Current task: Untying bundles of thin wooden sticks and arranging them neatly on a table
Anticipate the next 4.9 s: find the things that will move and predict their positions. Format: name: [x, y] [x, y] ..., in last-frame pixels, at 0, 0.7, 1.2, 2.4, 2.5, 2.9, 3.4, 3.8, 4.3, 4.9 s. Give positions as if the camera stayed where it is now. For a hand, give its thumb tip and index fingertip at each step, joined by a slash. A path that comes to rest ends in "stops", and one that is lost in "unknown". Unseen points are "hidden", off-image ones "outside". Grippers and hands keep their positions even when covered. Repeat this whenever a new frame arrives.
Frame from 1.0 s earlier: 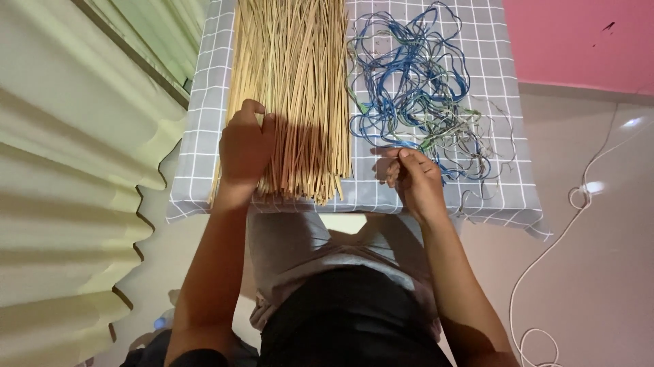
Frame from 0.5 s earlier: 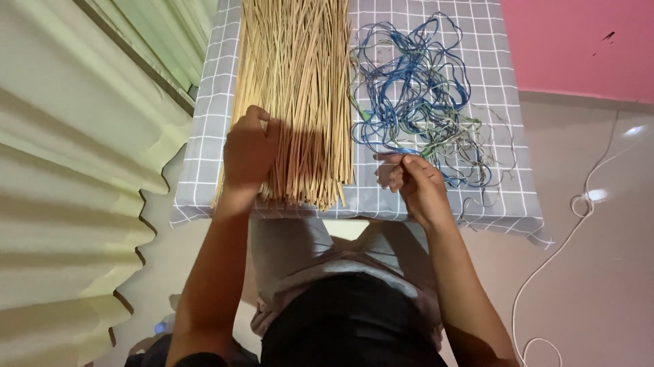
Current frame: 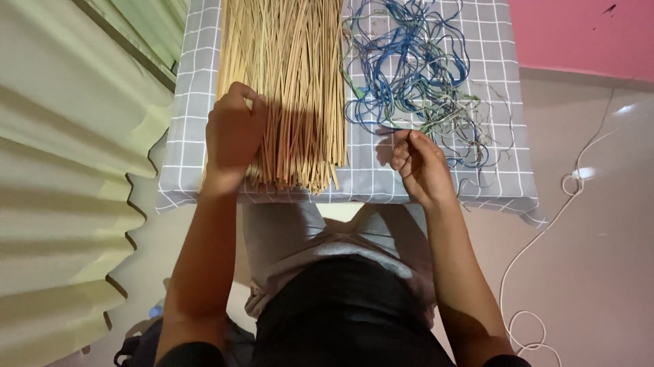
single thin wooden stick: hidden hidden hidden hidden [319, 78] [323, 79] [322, 75] [321, 74] [325, 76] [347, 66]
left hand: [255, 98]/[254, 104] [256, 99]/[253, 103] [251, 99]/[252, 107] [297, 70]/[308, 75] [315, 67]/[322, 70] [326, 72]/[325, 78] [325, 76]/[326, 82] [323, 77]/[325, 83] [318, 76]/[320, 80] [284, 112]/[273, 114]
right hand: [413, 135]/[400, 133] [413, 136]/[399, 134] [413, 136]/[400, 134] [368, 135]/[353, 135] [345, 129]/[330, 123] [333, 129]/[334, 143] [337, 131]/[339, 143] [339, 132]/[342, 141] [344, 128]/[338, 135] [366, 121]/[356, 124]

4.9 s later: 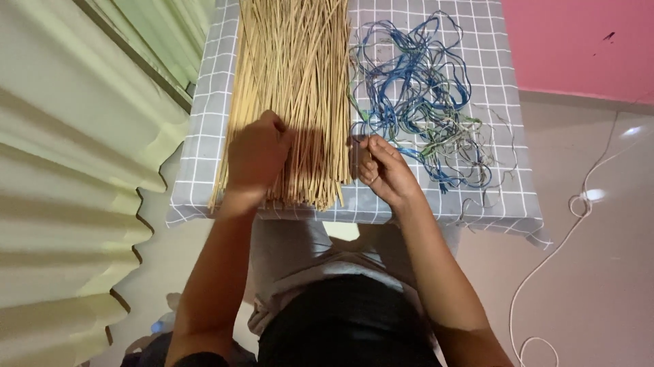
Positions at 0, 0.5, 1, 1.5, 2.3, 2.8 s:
left hand: [294, 132]/[283, 134] [296, 130]/[279, 129] [290, 125]/[280, 128] [301, 108]/[299, 106] [286, 92]/[272, 92] [287, 69]/[279, 73]
right hand: [372, 141]/[362, 144] [373, 140]/[363, 142] [371, 138]/[361, 141] [363, 143]/[353, 143] [321, 126]/[325, 121] [328, 124]/[316, 108]

